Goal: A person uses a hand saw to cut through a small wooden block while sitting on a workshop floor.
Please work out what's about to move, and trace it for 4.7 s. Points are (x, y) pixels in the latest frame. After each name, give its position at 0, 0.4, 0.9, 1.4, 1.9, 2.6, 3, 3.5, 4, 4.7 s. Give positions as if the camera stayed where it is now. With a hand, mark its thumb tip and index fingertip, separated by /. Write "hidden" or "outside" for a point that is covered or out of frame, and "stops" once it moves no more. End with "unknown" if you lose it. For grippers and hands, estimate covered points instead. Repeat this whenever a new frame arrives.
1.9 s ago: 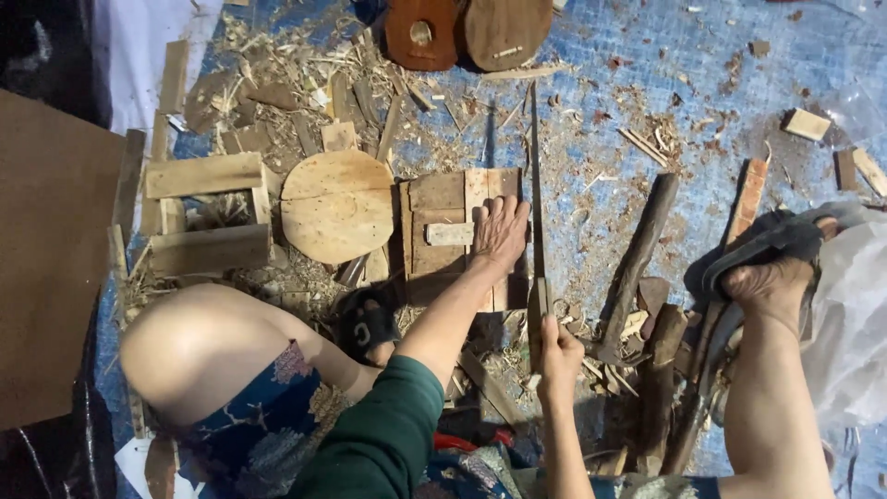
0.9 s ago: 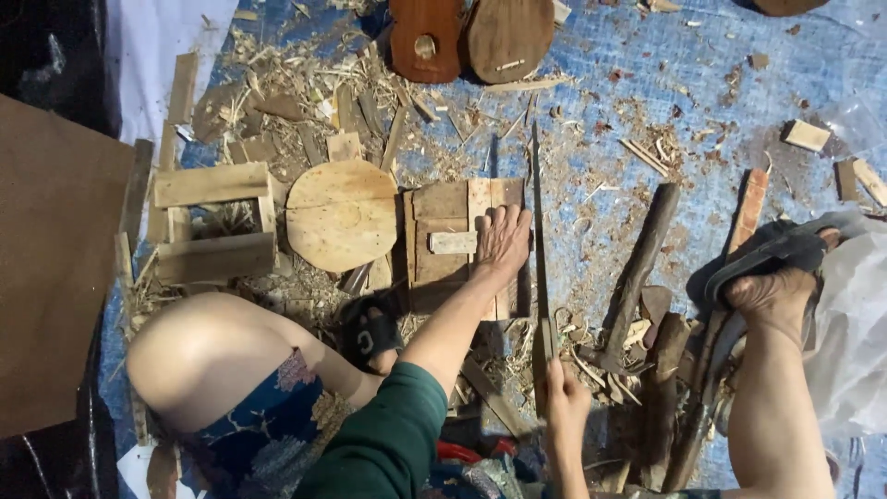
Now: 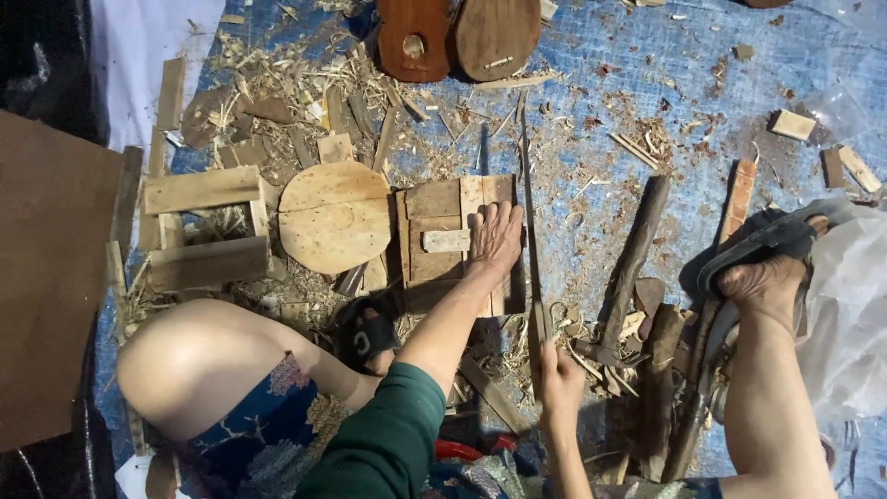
hand saw with wooden handle: (534, 251) (533, 253) (537, 275) (543, 281) (545, 281) (552, 280) (553, 281) (549, 283) (542, 271) (539, 266)
small pale wooden block: (474, 240) (474, 241) (476, 240) (481, 236) (484, 234) (491, 228) (493, 227) (489, 229) (483, 235) (481, 235)
left hand: (514, 228)/(517, 208) (509, 227)/(514, 219) (510, 226)/(516, 221) (519, 231)/(522, 211) (509, 240)/(511, 225) (506, 238)/(525, 220) (505, 231)/(527, 220) (516, 231)/(524, 216) (521, 216)/(518, 212) (521, 219)/(517, 214)
right hand: (546, 342)/(537, 369) (549, 341)/(537, 369) (550, 362)/(537, 385) (556, 370)/(540, 389) (554, 371)/(539, 384) (562, 373)/(546, 396) (562, 373)/(544, 396) (559, 372)/(543, 394) (552, 360)/(536, 385) (552, 351)/(541, 380)

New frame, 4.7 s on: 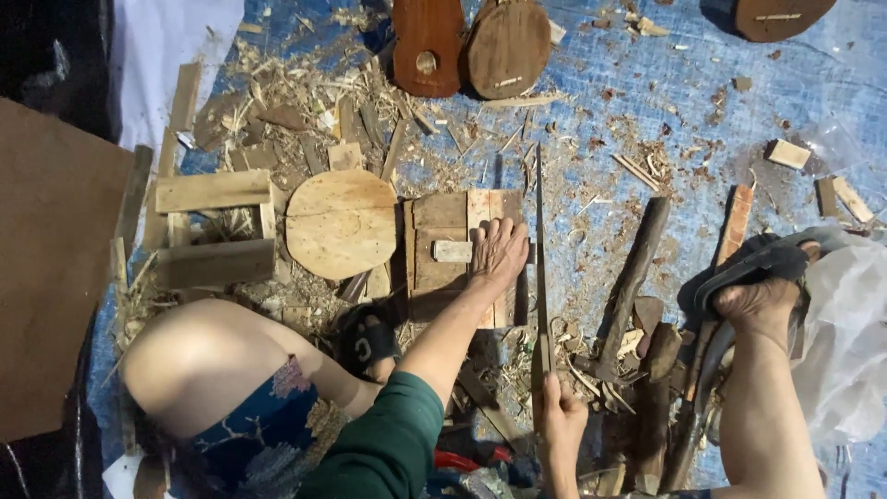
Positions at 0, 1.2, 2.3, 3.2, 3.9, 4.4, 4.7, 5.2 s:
right hand: (551, 370)/(539, 399) (552, 380)/(538, 400) (549, 360)/(535, 376) (545, 389)/(533, 396) (544, 386)/(533, 399) (548, 385)/(532, 407) stops

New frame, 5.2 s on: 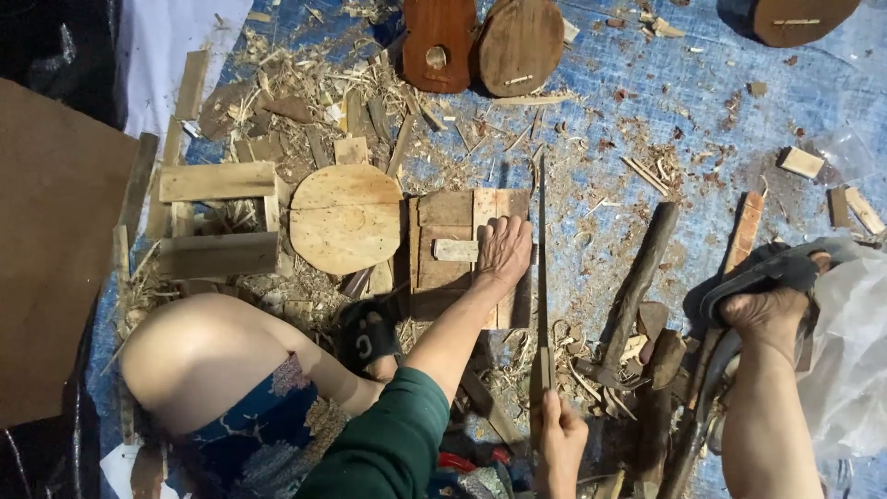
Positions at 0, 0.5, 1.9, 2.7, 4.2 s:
hand saw with wooden handle: (542, 298) (544, 289) (545, 256) (547, 253) (542, 292)
right hand: (550, 389)/(535, 411) (551, 379)/(535, 402) (551, 349)/(539, 379) (553, 351)/(542, 371) (552, 383)/(539, 411)

